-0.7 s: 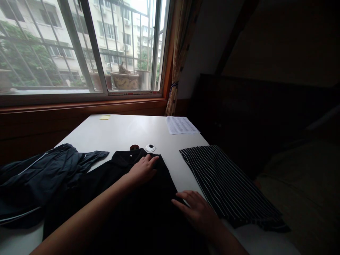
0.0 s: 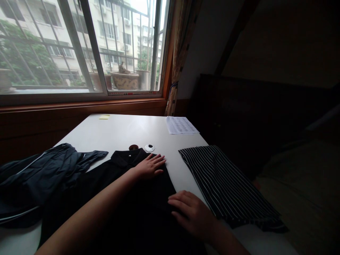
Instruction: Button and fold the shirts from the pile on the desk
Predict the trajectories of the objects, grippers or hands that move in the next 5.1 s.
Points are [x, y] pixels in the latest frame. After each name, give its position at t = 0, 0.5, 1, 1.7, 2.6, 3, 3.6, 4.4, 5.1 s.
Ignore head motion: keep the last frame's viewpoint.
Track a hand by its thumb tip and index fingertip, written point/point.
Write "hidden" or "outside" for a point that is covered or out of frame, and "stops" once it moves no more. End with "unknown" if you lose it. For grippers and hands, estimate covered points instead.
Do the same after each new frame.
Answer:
black polo shirt: [130, 205] [130, 207] [130, 207] [134, 210] [134, 210] [135, 210] [134, 211] [133, 211] [133, 208]
right hand: [176, 214]/[168, 206] [173, 243]/[163, 210] [174, 206]/[168, 201] [152, 167]/[155, 158] [154, 168]/[151, 159] [104, 220]/[99, 204] [121, 215]/[116, 215] [120, 166]/[121, 156] [112, 162]/[112, 153]

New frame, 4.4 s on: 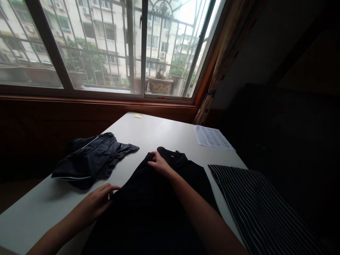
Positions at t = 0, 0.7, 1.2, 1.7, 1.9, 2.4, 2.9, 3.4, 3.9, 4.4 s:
black polo shirt: [157, 211] [157, 208] [159, 208] [159, 211] [160, 211] [159, 208] [159, 208] [162, 208] [159, 206] [148, 194]
left hand: [112, 199]/[122, 190] [108, 201]/[122, 188] [109, 200]/[115, 190] [108, 199]/[115, 190] [105, 200]/[119, 190] [108, 208]/[123, 200] [117, 194]/[125, 189] [149, 156]/[148, 150] [149, 149]/[148, 147] [135, 136]/[135, 135]
right hand: [149, 164]/[150, 154] [143, 158]/[144, 150] [121, 210]/[126, 194] [125, 209]/[129, 206] [127, 213]/[128, 209] [135, 176]/[137, 163] [163, 171]/[158, 163] [213, 206]/[212, 194] [212, 201]/[208, 191] [190, 164]/[190, 161]

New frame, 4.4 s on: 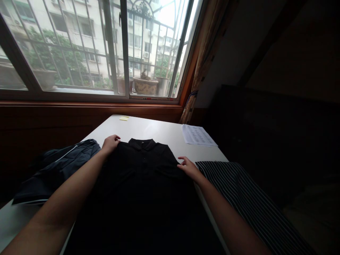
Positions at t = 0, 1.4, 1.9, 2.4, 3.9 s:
black polo shirt: [139, 202] [171, 212] [161, 208] [171, 207] [168, 194]
left hand: [122, 141]/[121, 140] [134, 216]/[139, 197] [139, 151]/[138, 145] [127, 147]/[125, 148] [153, 140]/[152, 140]
right hand: [179, 164]/[179, 162] [233, 201]/[231, 205] outside/[246, 246] unknown

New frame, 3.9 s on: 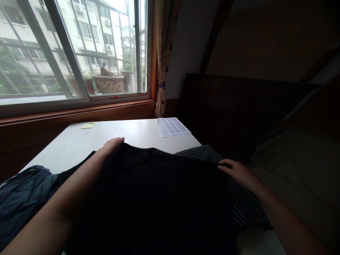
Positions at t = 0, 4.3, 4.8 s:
black polo shirt: [149, 198] [136, 251] [151, 252]
right hand: [219, 166]/[217, 166] [209, 244]/[209, 237] [221, 205]/[221, 202]

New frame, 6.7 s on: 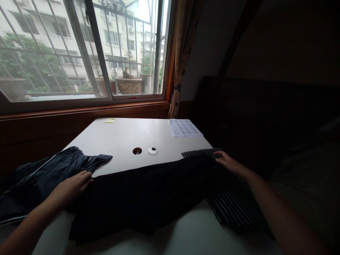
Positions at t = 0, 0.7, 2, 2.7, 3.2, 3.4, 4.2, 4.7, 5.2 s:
black polo shirt: [146, 197] [149, 196] [152, 183] [155, 184] [155, 185] [154, 184] stops
left hand: [92, 180]/[92, 181] [103, 180]/[101, 179] [132, 220]/[144, 199] [147, 205]/[153, 199] [145, 215]/[155, 210] [146, 216]/[155, 213] [121, 188]/[126, 174] [121, 186]/[125, 172] [123, 186]/[128, 171]
right hand: [216, 158]/[214, 154] [226, 182]/[221, 168] [207, 178]/[202, 167] [226, 187]/[220, 183] [235, 182]/[227, 181] [235, 187]/[227, 186] [202, 150]/[204, 151] [200, 147]/[200, 144] [206, 167]/[203, 159]

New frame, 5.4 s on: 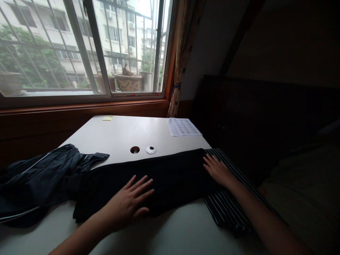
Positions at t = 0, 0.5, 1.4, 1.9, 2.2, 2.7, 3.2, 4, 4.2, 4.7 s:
black polo shirt: [149, 184] [149, 184] [150, 185] [150, 186] [144, 189] [126, 191] [131, 200] [137, 194] stops
left hand: [145, 210]/[154, 191] [167, 254]/[180, 223] [106, 209]/[114, 190] [94, 195]/[100, 179] [91, 197]/[98, 181] [82, 196]/[90, 184] [82, 200]/[92, 192] [116, 186]/[110, 191] [116, 183]/[110, 189] [118, 176]/[111, 181]
right hand: [206, 165]/[204, 157] [178, 189]/[175, 173] [218, 177]/[220, 176] [220, 169]/[222, 168] [198, 149]/[201, 148] [94, 251]/[89, 221] [166, 194]/[158, 190] [153, 230]/[146, 227] [153, 231]/[146, 227] [154, 227]/[148, 222]

